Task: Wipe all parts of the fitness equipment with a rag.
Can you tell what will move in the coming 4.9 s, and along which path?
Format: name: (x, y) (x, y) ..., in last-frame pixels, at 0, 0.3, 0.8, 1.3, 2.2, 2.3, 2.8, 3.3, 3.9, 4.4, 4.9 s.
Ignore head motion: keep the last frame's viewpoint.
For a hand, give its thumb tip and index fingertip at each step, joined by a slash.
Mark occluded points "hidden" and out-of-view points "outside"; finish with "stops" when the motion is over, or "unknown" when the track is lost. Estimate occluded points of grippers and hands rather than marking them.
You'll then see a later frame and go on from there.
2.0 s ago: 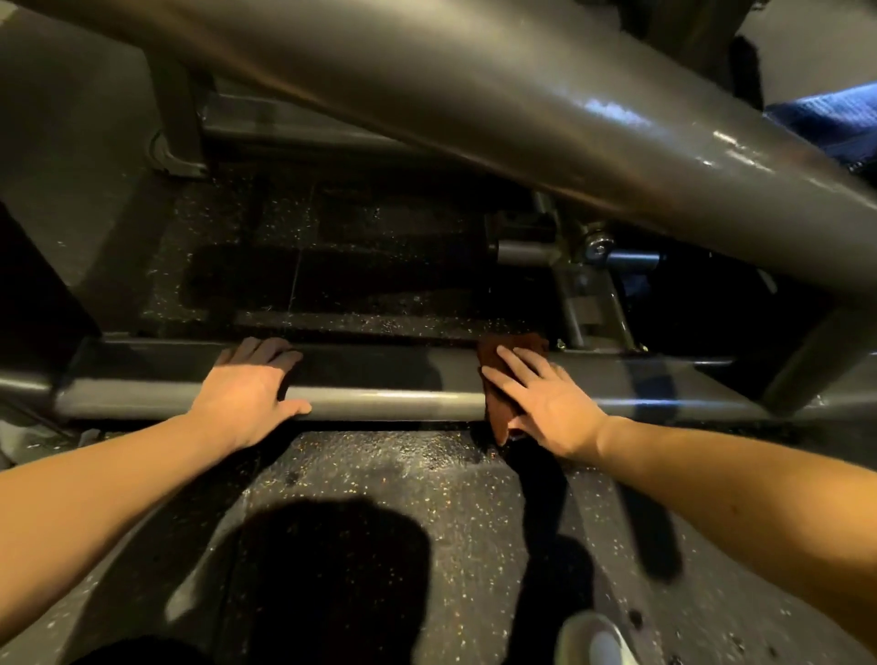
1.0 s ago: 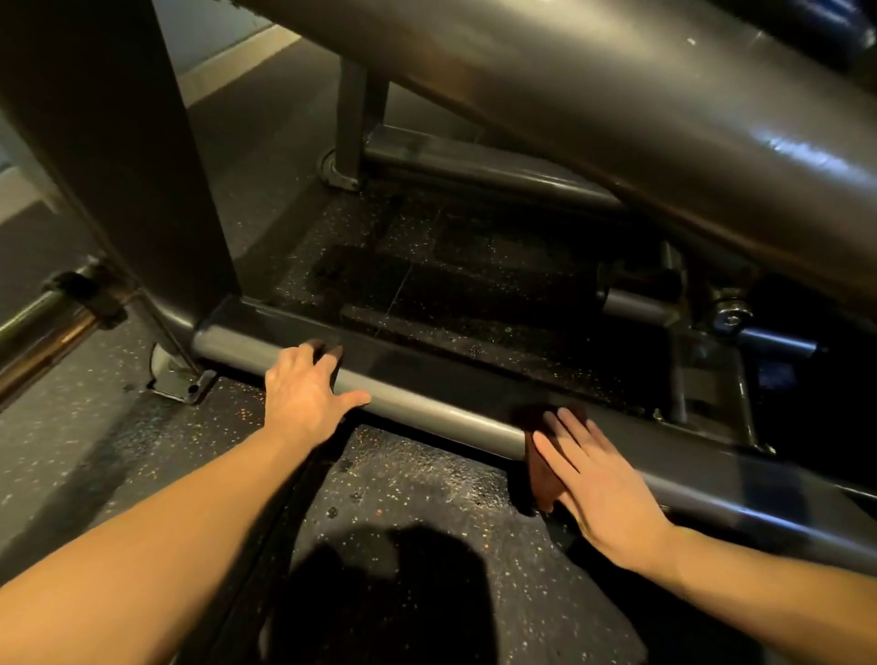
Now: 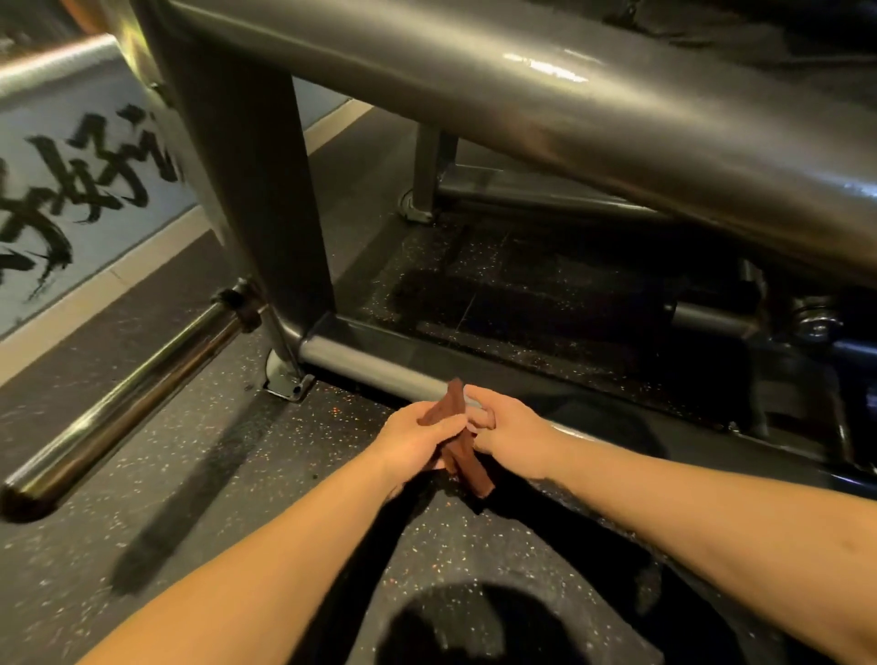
reddish-brown rag: (458, 439) (421, 429) (394, 350) (355, 339) (405, 342) (435, 347) (408, 345) (513, 386) (500, 394) (394, 367) (401, 394)
left hand: (463, 416)/(466, 415) (412, 402)/(407, 396) (411, 373)/(411, 365) (382, 362)/(367, 349) (438, 344)/(434, 335) (463, 352)/(461, 342) (432, 346)/(430, 337) (533, 409)/(541, 388) (511, 440)/(517, 406) (415, 406)/(400, 372) (408, 381)/(379, 381)
right hand: (478, 448)/(455, 407) (505, 411)/(484, 381) (484, 417)/(480, 382) (488, 417)/(479, 377) (489, 410)/(479, 373) (489, 412)/(478, 373) (555, 403)/(551, 377) (584, 415)/(573, 389) (609, 428)/(587, 400) (548, 422)/(529, 399) (527, 423)/(513, 395)

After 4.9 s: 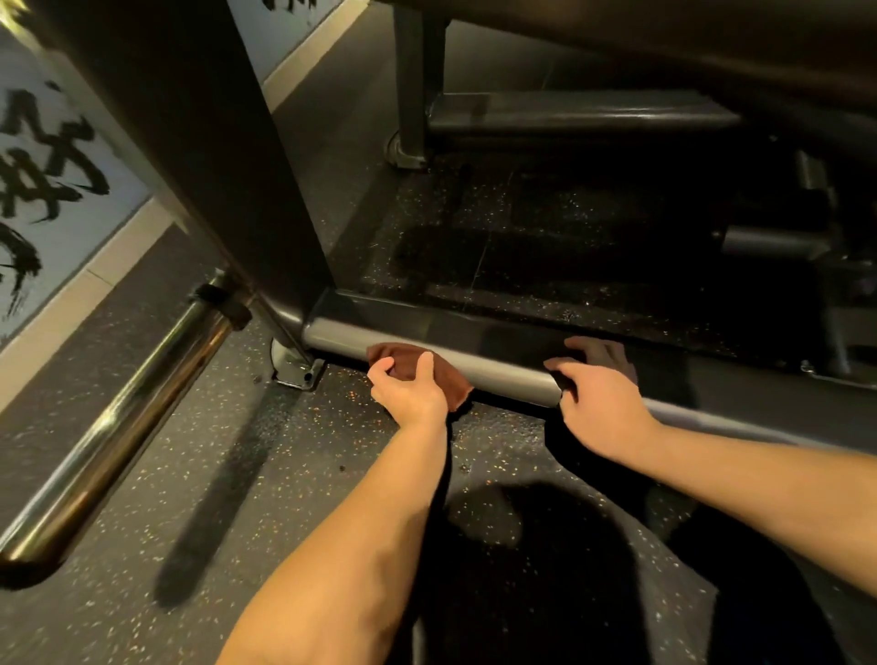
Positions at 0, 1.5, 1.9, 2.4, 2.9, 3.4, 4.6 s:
reddish-brown rag: (422, 372) (549, 410) (586, 382) (544, 381) (631, 396) (519, 364) (532, 379)
left hand: (427, 357)/(396, 360) (529, 372)/(518, 361) (494, 360)/(481, 343) (471, 373)/(444, 341) (470, 376)/(445, 344) (469, 374)/(445, 341) (460, 370)/(439, 339)
right hand: (568, 390)/(548, 360) (566, 397)/(561, 409) (595, 335)/(601, 349) (539, 412)/(528, 376) (637, 445)/(617, 408) (504, 359)/(504, 326) (552, 414)/(522, 380)

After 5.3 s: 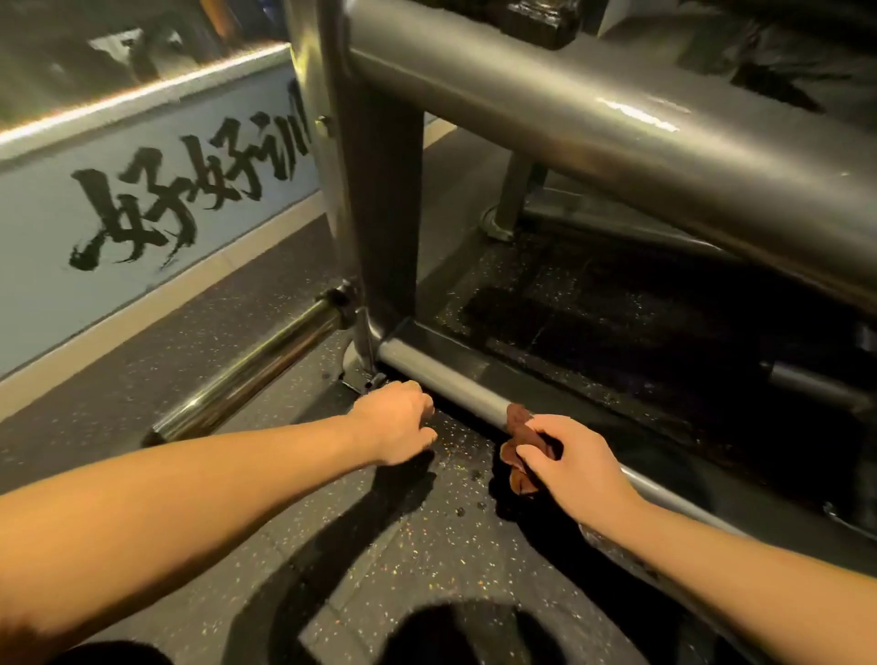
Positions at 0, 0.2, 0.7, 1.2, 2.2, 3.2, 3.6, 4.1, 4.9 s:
reddish-brown rag: (523, 447) (470, 415) (338, 330) (264, 358) (300, 342) (246, 384) (260, 363) (223, 435) (255, 357)
left hand: (435, 428)/(426, 410) (389, 405)/(384, 395) (247, 392)/(242, 360) (175, 437)/(172, 412) (154, 441)/(155, 426) (149, 446)/(143, 434) (149, 445)/(147, 430) (149, 443)/(142, 433) (155, 453)/(133, 443)
right hand: (526, 449)/(521, 458) (471, 411)/(463, 408) (341, 325)/(325, 328) (238, 361)/(241, 353) (292, 326)/(289, 328) (239, 382)/(272, 347) (255, 341)/(289, 327) (219, 399)/(239, 362) (222, 344)/(233, 361)

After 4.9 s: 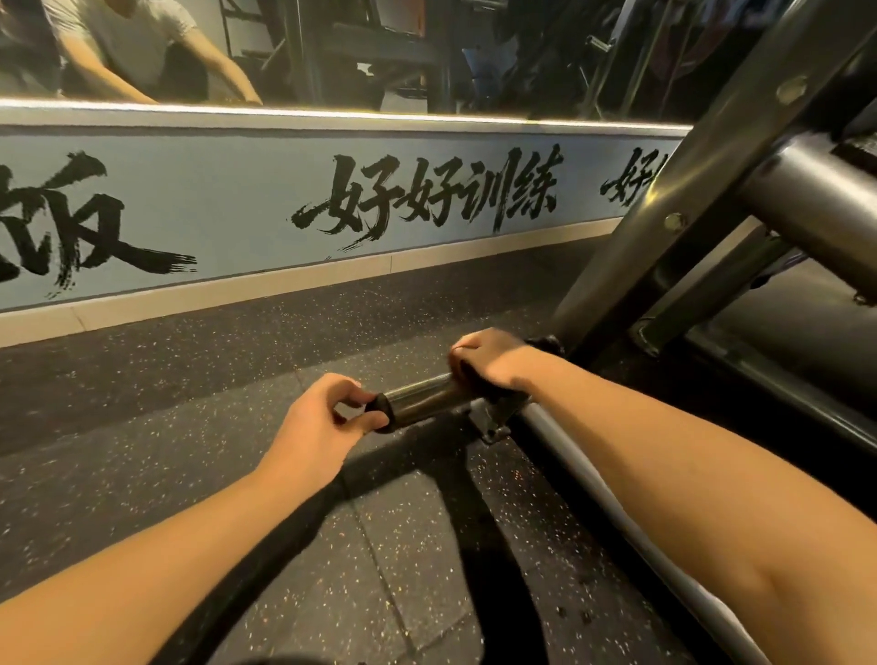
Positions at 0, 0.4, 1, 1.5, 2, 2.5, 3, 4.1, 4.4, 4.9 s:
reddish-brown rag: (473, 373) (433, 377) (436, 382) (481, 411) (539, 335) (527, 308) (610, 223) hidden outside hidden
left hand: (381, 420)/(370, 402) (379, 418)/(372, 406) (382, 417)/(374, 406) (454, 374)/(449, 365) (528, 297)/(523, 282) (527, 243)/(507, 251) (627, 132)/(620, 143) unknown
right hand: (455, 350)/(449, 366) (415, 392)/(398, 385) (423, 381)/(406, 377) (510, 375)/(494, 379) (584, 290)/(554, 292) (582, 266)/(543, 279) (689, 190)/(592, 201) unknown

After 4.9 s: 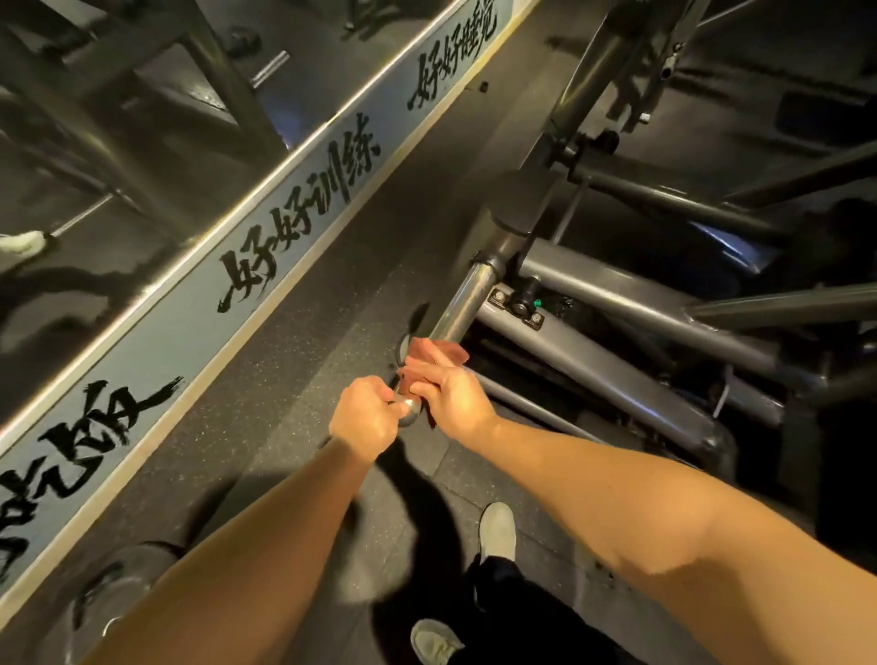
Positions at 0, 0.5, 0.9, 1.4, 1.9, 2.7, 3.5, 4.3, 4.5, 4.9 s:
reddish-brown rag: (429, 361) (477, 277) (462, 307) (456, 312) (446, 323) (395, 347) (441, 310) (470, 269) (438, 314) (389, 398)
left hand: (404, 409)/(393, 408) (409, 412)/(400, 404) (406, 413)/(393, 408) (406, 408)/(387, 414) (395, 409)/(391, 404) (396, 342)/(406, 336) (444, 314)/(456, 317) (478, 275)/(481, 270) (441, 311)/(451, 317) (395, 388)/(407, 390)
right hand: (424, 378)/(411, 362) (465, 292)/(454, 280) (443, 326)/(431, 329) (435, 324)/(430, 312) (431, 339)/(425, 323) (417, 342)/(399, 330) (451, 351)/(445, 315) (481, 305)/(467, 308) (479, 311)/(469, 317) (455, 341)/(465, 334)

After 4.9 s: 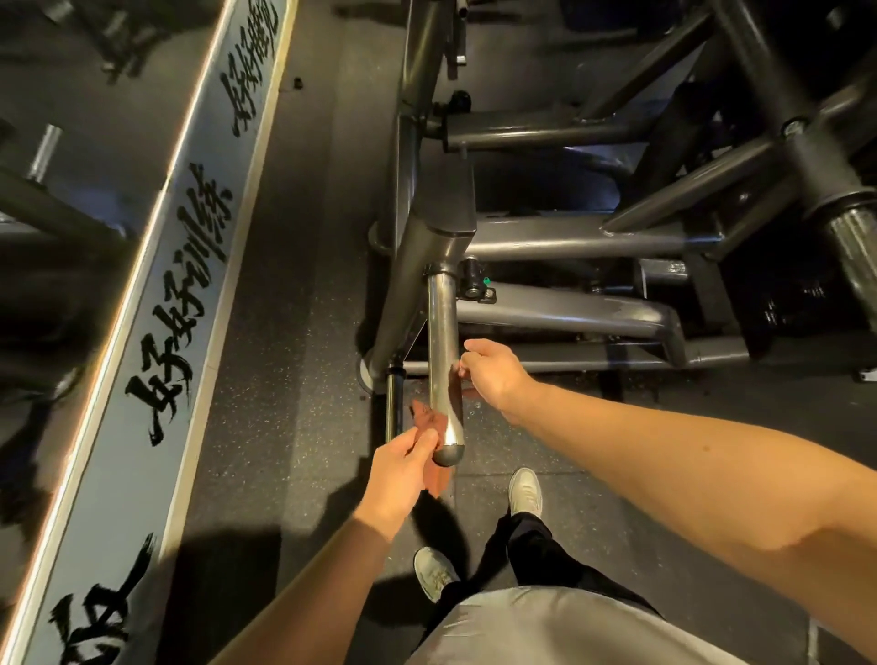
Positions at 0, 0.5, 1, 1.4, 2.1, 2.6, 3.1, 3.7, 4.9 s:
reddish-brown rag: (432, 447) (512, 416) (743, 430) (829, 426) (480, 348) (433, 321) (445, 218) (429, 217) (457, 200)
left hand: (433, 435)/(442, 429) (513, 387)/(536, 384) (747, 406)/(725, 421) (817, 370)/(793, 380) (462, 309)/(466, 310) (408, 277)/(410, 269) (420, 181)/(425, 172) (432, 189)/(452, 176) (455, 172)/(474, 174)
right hand: (465, 363)/(464, 350) (526, 386)/(507, 380) (771, 391)/(750, 403) (851, 393)/(827, 376) (503, 328)/(501, 320) (447, 286)/(458, 285) (462, 202)/(470, 198) (459, 202)/(454, 193) (423, 191)/(449, 196)

